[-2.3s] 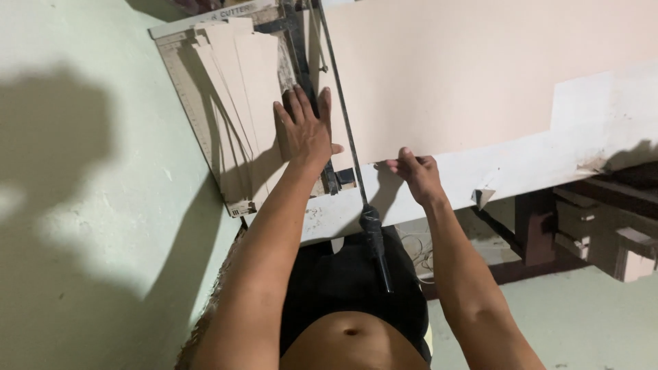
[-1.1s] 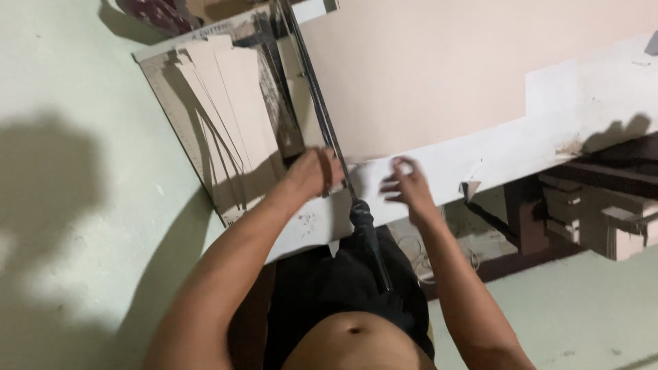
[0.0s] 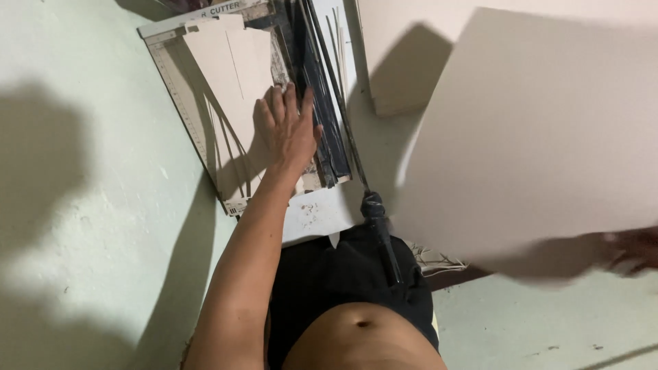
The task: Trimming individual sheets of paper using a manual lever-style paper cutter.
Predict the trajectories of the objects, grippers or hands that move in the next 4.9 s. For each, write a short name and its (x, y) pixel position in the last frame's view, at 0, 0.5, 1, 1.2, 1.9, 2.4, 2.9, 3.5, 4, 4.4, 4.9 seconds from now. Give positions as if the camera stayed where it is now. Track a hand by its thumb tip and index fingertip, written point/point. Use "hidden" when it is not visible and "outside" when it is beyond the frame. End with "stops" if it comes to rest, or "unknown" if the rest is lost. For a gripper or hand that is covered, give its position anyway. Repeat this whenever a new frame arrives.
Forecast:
black-handled cutter lever: (364, 180) (364, 180) (364, 180) (364, 180) (364, 180) (364, 180) (364, 180) (342, 150) (356, 181) (356, 181) (351, 172)
large beige paper sheet: (540, 144) (453, 79) (443, 89) (414, 93) (410, 72) (411, 76) (411, 82) (427, 72) (427, 72) (419, 75) (410, 72)
beige paper strip: hidden hidden hidden hidden hidden hidden hidden (321, 86) (286, 99) (252, 101) (252, 101)
left hand: (319, 126)/(309, 92) (317, 140)/(305, 112) (319, 148)/(310, 122) (320, 140)/(311, 112) (318, 135)/(302, 72) (325, 138)/(308, 73) (320, 139)/(305, 73) (322, 141)/(308, 78) (304, 169)/(299, 179) (325, 144)/(315, 98) (323, 147)/(311, 89)
right hand: (608, 222)/(591, 230) (614, 32)/(607, 19) (426, 162)/(426, 167) (396, 161)/(400, 167) (369, 137)/(372, 160) (360, 146)/(357, 167) (352, 153)/(361, 178) (344, 214)/(357, 193) (424, 125)/(409, 143) (393, 148)/(390, 153) (341, 230)/(369, 182)

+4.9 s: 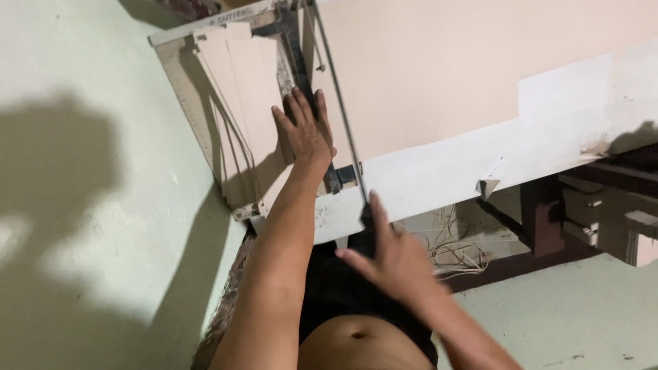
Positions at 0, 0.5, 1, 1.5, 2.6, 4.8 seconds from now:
large beige paper sheet: (419, 74) (424, 70) (430, 98) (412, 85) (433, 92) (433, 92)
beige paper strip: hidden (325, 91) (265, 116) (264, 109) (264, 109) hidden
left hand: (332, 151)/(319, 93) (325, 127)/(330, 113) (300, 170)/(303, 163) (333, 157)/(321, 99) (339, 122)/(335, 108) (308, 188)/(309, 194)
right hand: (349, 237)/(378, 187) (379, 226)/(391, 187) (430, 163)/(429, 170) (397, 155)/(393, 177) (379, 251)/(397, 197) (426, 142)/(433, 150)

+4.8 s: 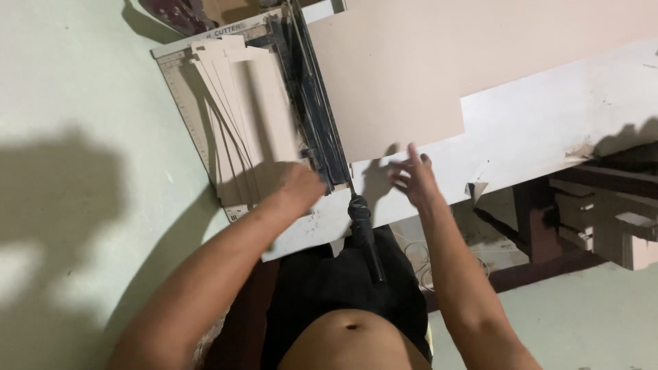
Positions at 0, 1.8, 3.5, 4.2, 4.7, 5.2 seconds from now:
large beige paper sheet: (391, 82) (391, 82) (391, 82) (392, 102) (358, 85) (358, 82)
beige paper strip: (276, 118) (256, 112) hidden hidden hidden hidden
beige paper strip: hidden (303, 107) (263, 107) hidden hidden hidden
beige paper strip: hidden hidden (318, 94) (263, 115) (259, 107) (259, 107)
left hand: (300, 191)/(302, 196) (330, 179)/(323, 184) (325, 115)/(329, 110) (291, 196)/(296, 193) (323, 144)/(314, 115) (325, 151)/(310, 98)
right hand: (411, 143)/(420, 152) (393, 156)/(396, 161) (365, 204)/(373, 179) (438, 156)/(445, 140) (409, 136)/(414, 117) (377, 186)/(403, 146)

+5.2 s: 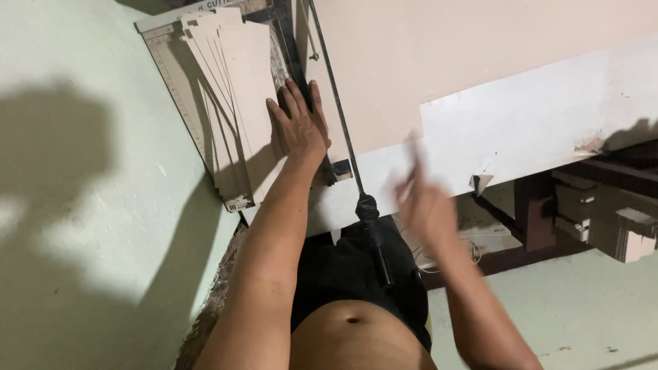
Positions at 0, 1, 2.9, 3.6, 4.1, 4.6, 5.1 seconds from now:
black-handled cutter lever: (359, 183) (359, 183) (359, 183) (359, 183) (347, 157) (360, 183) (357, 183)
large beige paper sheet: (365, 72) (366, 68) (360, 84) (340, 80) (352, 76) (352, 76) (361, 87)
beige paper strip: hidden (278, 105) (257, 96) hidden hidden hidden hidden
beige paper strip: hidden hidden (302, 98) (257, 96) (257, 96) (257, 96) hidden
beige paper strip: hidden hidden hidden hidden (322, 81) (320, 87) (264, 97)
left hand: (325, 141)/(309, 83) (314, 186)/(313, 186) (321, 170)/(318, 175) (330, 141)/(313, 84) (327, 141)/(311, 85) (332, 124)/(342, 114) (300, 163)/(308, 155)
right hand: (382, 186)/(410, 143) (410, 125)/(427, 100) (395, 135)/(413, 113) (379, 137)/(383, 113) (348, 232)/(362, 188) (372, 206)/(384, 176) (396, 138)/(392, 125)

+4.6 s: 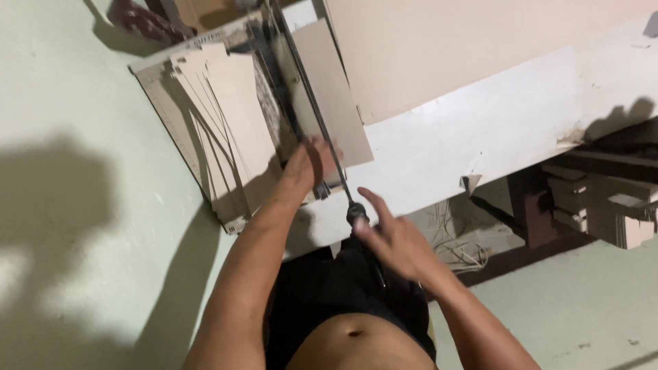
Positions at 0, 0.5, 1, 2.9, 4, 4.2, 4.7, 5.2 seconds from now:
black-handled cutter lever: (347, 190) (344, 191) (344, 191) (344, 191) (344, 191) (344, 191) (344, 191) (331, 155)
large beige paper sheet: (334, 92) (341, 101) (309, 99) (323, 92) (306, 110) (304, 105) stops
beige paper strip: (303, 105) (250, 119) (241, 117) (241, 117) hidden hidden hidden hidden
beige paper strip: hidden hidden hidden (298, 99) (241, 117) stops
left hand: (317, 138)/(326, 128) (289, 178)/(297, 169) (302, 140)/(296, 115) (305, 139)/(307, 139) (304, 158)/(302, 143) (306, 147)/(298, 121) (313, 159)/(293, 108) (319, 161)/(297, 103)
right hand: (359, 211)/(368, 182) (379, 146)/(375, 134) (335, 141)/(339, 122) (359, 194)/(359, 182) (333, 154)/(332, 146) (333, 148)/(326, 146) (344, 156)/(338, 145) (345, 221)/(352, 190)

